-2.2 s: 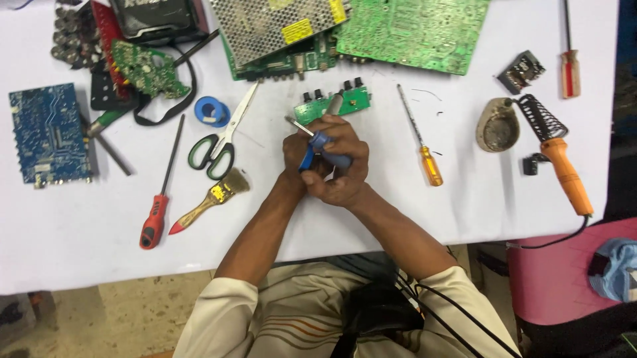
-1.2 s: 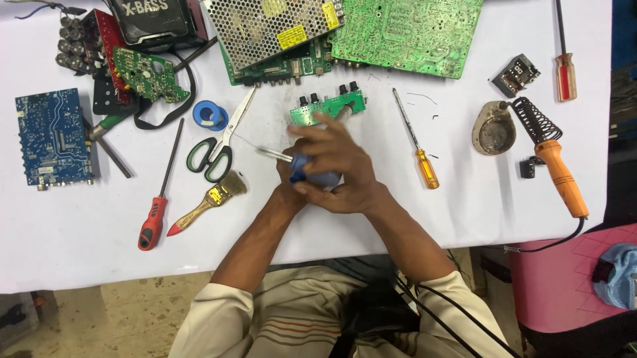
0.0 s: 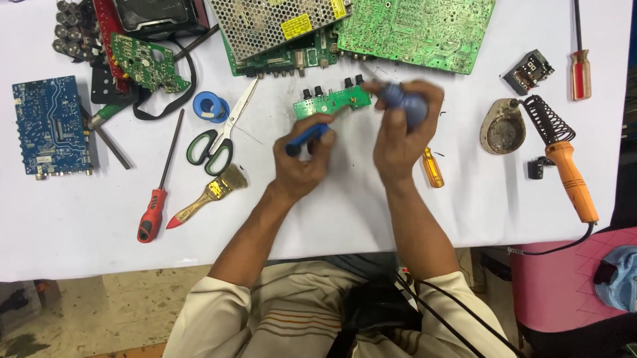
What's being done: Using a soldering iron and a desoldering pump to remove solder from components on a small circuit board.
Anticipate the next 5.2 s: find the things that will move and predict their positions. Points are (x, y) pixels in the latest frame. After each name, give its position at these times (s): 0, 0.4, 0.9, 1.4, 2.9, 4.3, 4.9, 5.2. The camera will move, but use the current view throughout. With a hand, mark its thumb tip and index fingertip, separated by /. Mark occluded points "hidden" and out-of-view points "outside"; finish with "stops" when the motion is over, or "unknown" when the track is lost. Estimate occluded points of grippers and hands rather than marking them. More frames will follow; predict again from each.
blue and silver desoldering pump: (320, 128) (299, 108) (289, 112) (280, 128) (311, 133) (305, 128) (308, 129) (309, 132)
stubby blue screwdriver: (395, 97) (352, 100) (342, 107) (338, 125) (366, 104) (366, 105) (365, 104) (358, 109)
left hand: (330, 132)/(332, 120) (304, 116)/(304, 88) (238, 109)/(295, 102) (260, 130)/(280, 138) (325, 125)/(318, 117) (318, 126)/(306, 111) (326, 125)/(318, 121) (326, 127)/(320, 124)
right hand: (399, 116)/(407, 89) (347, 107)/(359, 92) (336, 115)/(352, 99) (329, 132)/(342, 124) (358, 104)/(365, 93) (359, 103)/(366, 93) (357, 101)/(364, 91) (351, 109)/(358, 99)

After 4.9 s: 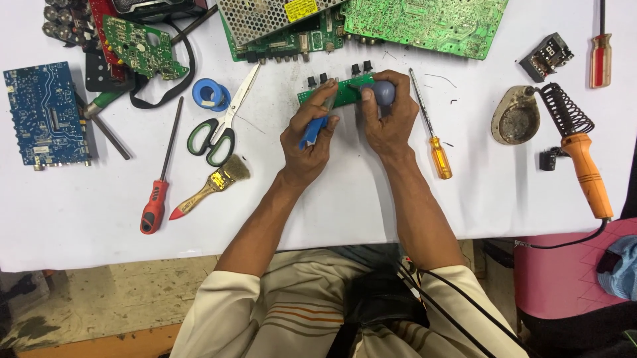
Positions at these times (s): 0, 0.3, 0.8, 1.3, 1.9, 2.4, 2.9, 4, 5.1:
blue and silver desoldering pump: (317, 120) (318, 123) (316, 122) (320, 124) (317, 126) (317, 128) (318, 128) (289, 127) (308, 135)
stubby blue screwdriver: (377, 92) (369, 97) (360, 104) (350, 111) (370, 98) (369, 101) (371, 99) (353, 102) (349, 115)
left hand: (337, 116)/(328, 112) (336, 118)/(330, 115) (331, 119)/(325, 112) (334, 123)/(332, 112) (331, 122)/(330, 112) (330, 126)/(327, 112) (332, 127)/(328, 112) (299, 128)/(294, 114) (323, 132)/(313, 118)
right hand: (369, 90)/(377, 79) (362, 98)/(370, 87) (348, 107)/(359, 92) (332, 117)/(347, 100) (362, 99)/(368, 89) (358, 101)/(366, 90) (362, 100)/(368, 88) (345, 104)/(351, 91) (342, 125)/(350, 103)

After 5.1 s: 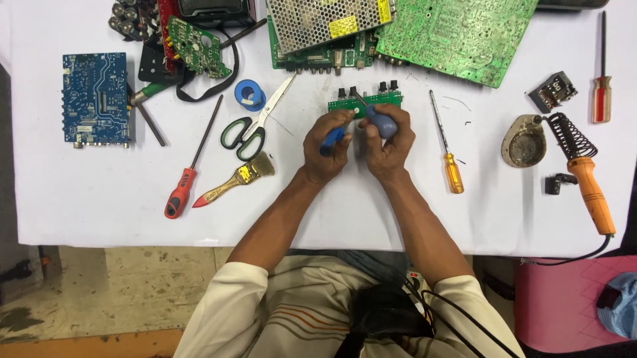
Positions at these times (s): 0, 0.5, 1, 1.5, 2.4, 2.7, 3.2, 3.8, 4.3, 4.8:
blue and silver desoldering pump: (336, 134) (343, 145) (327, 151) (317, 119) (335, 117) (329, 116) (330, 120) stops
stubby blue screwdriver: (376, 118) (352, 141) (340, 146) (400, 97) (378, 112) stops
left hand: (350, 132)/(343, 118) (356, 155)/(345, 139) (338, 153)/(327, 142) (325, 124)/(323, 116) (343, 119)/(339, 111) (338, 122)/(337, 110) (338, 125)/(336, 112) (339, 124)/(338, 112) (342, 126)/(340, 114) (345, 126)/(341, 114)
right hand: (370, 127)/(377, 108) (359, 157)/(359, 132) (323, 163)/(346, 141) (393, 105)/(401, 87) (372, 116)/(378, 102) stops

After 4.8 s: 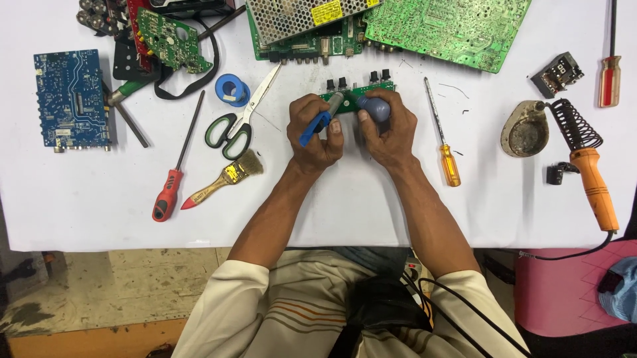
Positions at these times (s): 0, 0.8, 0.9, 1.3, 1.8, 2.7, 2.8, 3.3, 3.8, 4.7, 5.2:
blue and silver desoldering pump: (323, 117) (322, 118) (322, 117) (320, 116) (319, 117) (321, 115) (319, 115) (322, 114) (349, 117) (324, 137) (332, 139)
stubby blue screwdriver: (370, 106) (369, 107) (369, 106) (369, 106) (367, 108) (370, 107) (370, 105) (390, 101) (418, 96) (340, 140) (347, 143)
left hand: (334, 123)/(330, 109) (332, 122)/(327, 108) (332, 122)/(327, 108) (331, 122)/(326, 108) (331, 123)/(326, 109) (331, 118)/(328, 106) (329, 117)/(326, 106) (332, 117)/(327, 104) (357, 122)/(353, 108) (404, 130)/(400, 115) (382, 149)/(371, 131)
right hand: (364, 111)/(370, 96) (362, 112)/(368, 97) (363, 111)/(369, 97) (363, 111)/(370, 96) (360, 112)/(366, 97) (363, 111)/(368, 96) (363, 109)/(369, 96) (382, 105)/(390, 92) (410, 94)/(413, 85) (331, 167)/(336, 140) (326, 152)/(342, 140)

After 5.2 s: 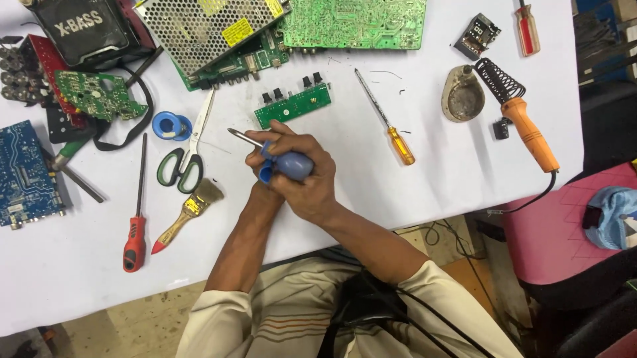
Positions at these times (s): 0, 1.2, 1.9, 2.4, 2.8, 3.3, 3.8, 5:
blue and silver desoldering pump: (271, 154) (286, 94) (287, 102) (291, 115) (296, 119) (292, 117) (284, 121) (209, 179)
stubby blue screwdriver: (278, 157) (364, 99) (346, 102) (345, 102) (345, 102) (344, 104) (345, 106) (430, 115)
left hand: (321, 152)/(307, 138) (295, 93)/(294, 86) (294, 101)/(291, 90) (299, 118)/(295, 108) (305, 121)/(302, 111) (301, 121)/(295, 110) (294, 125)/(290, 113) (219, 194)/(224, 187)
right hand: (261, 170)/(270, 155) (355, 103)/(356, 91) (340, 108)/(341, 92) (342, 108)/(343, 94) (341, 110)/(344, 95) (340, 109)/(343, 94) (340, 111)/(343, 91) (423, 136)/(417, 112)

